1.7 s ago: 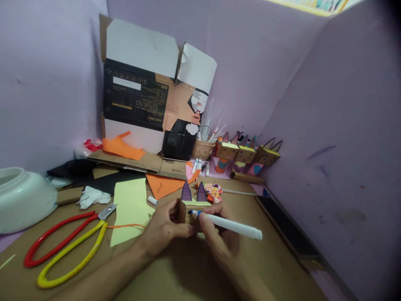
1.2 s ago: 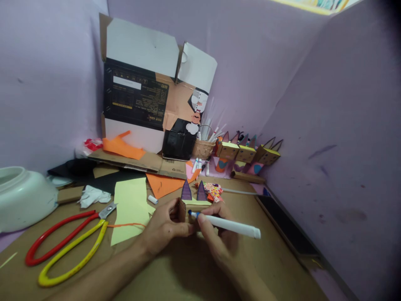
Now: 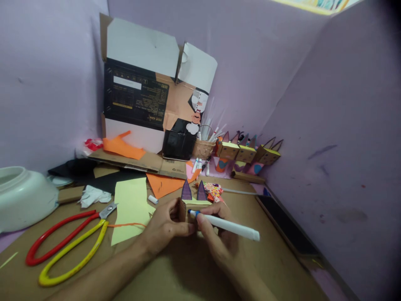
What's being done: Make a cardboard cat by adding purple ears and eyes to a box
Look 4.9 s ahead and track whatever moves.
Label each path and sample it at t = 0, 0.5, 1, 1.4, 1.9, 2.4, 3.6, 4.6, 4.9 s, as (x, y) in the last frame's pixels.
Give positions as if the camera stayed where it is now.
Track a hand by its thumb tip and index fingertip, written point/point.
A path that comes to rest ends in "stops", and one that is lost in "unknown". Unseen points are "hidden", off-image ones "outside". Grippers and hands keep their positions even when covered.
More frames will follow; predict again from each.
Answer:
white marker with blue tip: (226, 225) (227, 223) (244, 215) (224, 219) (237, 218) (235, 216) stops
left hand: (199, 228)/(197, 204) (198, 228)/(197, 206) (191, 217)/(194, 198) (188, 213)/(187, 197) stops
right hand: (200, 216)/(200, 220) (201, 214)/(203, 220) (225, 198)/(223, 192) (210, 205)/(212, 191) (215, 207)/(209, 206) (211, 206)/(207, 210) stops

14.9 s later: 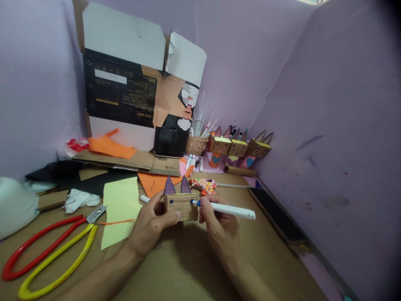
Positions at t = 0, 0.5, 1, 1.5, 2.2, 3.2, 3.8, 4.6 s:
white marker with blue tip: (224, 209) (226, 208) (227, 207) (209, 203) (210, 211) (210, 209) (210, 208) (208, 211)
right hand: (202, 199)/(199, 208) (206, 197)/(202, 208) (205, 197)/(201, 206) (188, 196)/(185, 203) (188, 203)/(184, 207) (189, 200)/(185, 209) (187, 200)/(183, 206) (185, 203)/(181, 207)

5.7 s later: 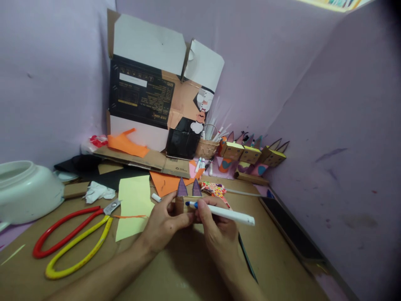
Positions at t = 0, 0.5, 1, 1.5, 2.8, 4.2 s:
white marker with blue tip: (222, 212) (221, 213) (260, 209) (250, 212) (242, 212) (241, 211)
left hand: (197, 214)/(192, 197) (197, 214)/(191, 198) (190, 208)/(186, 193) (190, 208)/(186, 193) (195, 209)/(191, 195) (196, 211)/(193, 196)
right hand: (200, 203)/(197, 206) (200, 204)/(196, 208) (239, 193)/(231, 194) (229, 197)/(221, 200) (222, 200)/(217, 211) (222, 198)/(216, 207)

